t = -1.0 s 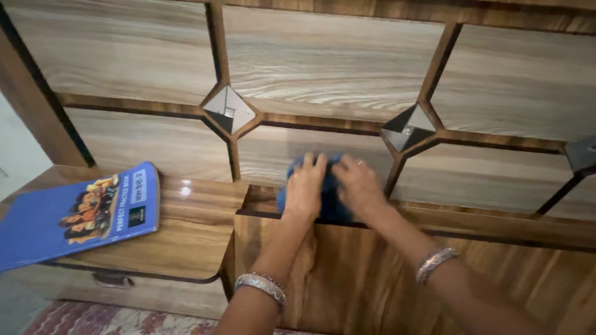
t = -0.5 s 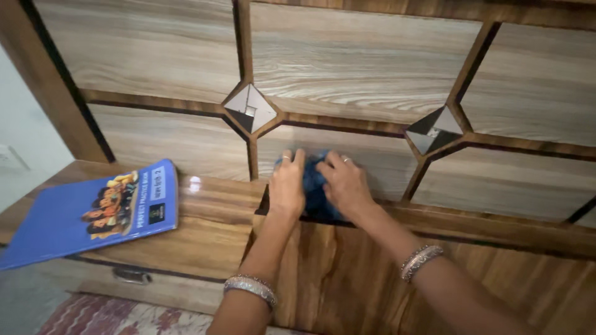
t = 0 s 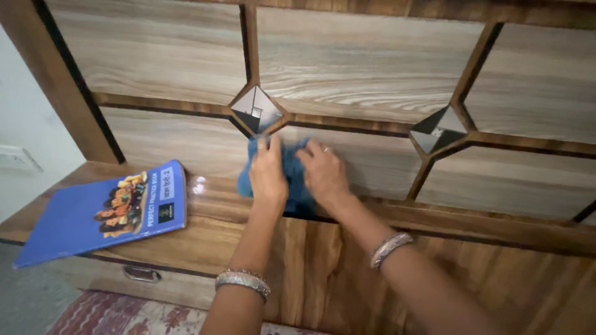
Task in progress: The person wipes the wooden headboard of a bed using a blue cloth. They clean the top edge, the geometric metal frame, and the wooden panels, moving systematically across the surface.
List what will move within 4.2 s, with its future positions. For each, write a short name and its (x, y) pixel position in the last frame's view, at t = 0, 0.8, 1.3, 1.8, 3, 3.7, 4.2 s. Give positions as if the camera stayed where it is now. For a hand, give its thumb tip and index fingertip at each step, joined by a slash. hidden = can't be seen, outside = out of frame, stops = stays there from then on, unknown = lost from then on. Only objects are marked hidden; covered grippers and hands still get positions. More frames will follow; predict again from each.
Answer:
blue cloth: (287, 177) (325, 199) (330, 200) (336, 202) (367, 213) (366, 202) (403, 210)
left hand: (272, 162)/(277, 141) (285, 174)/(287, 166) (287, 186)/(286, 177) (297, 175)/(295, 173) (312, 180)/(312, 178) (316, 186)/(316, 180) (333, 184)/(332, 179)
right hand: (308, 172)/(299, 159) (305, 209)/(293, 202) (288, 205)/(280, 193) (275, 201)/(274, 201) (308, 203)/(309, 210) (313, 197)/(312, 201) (335, 200)/(335, 201)

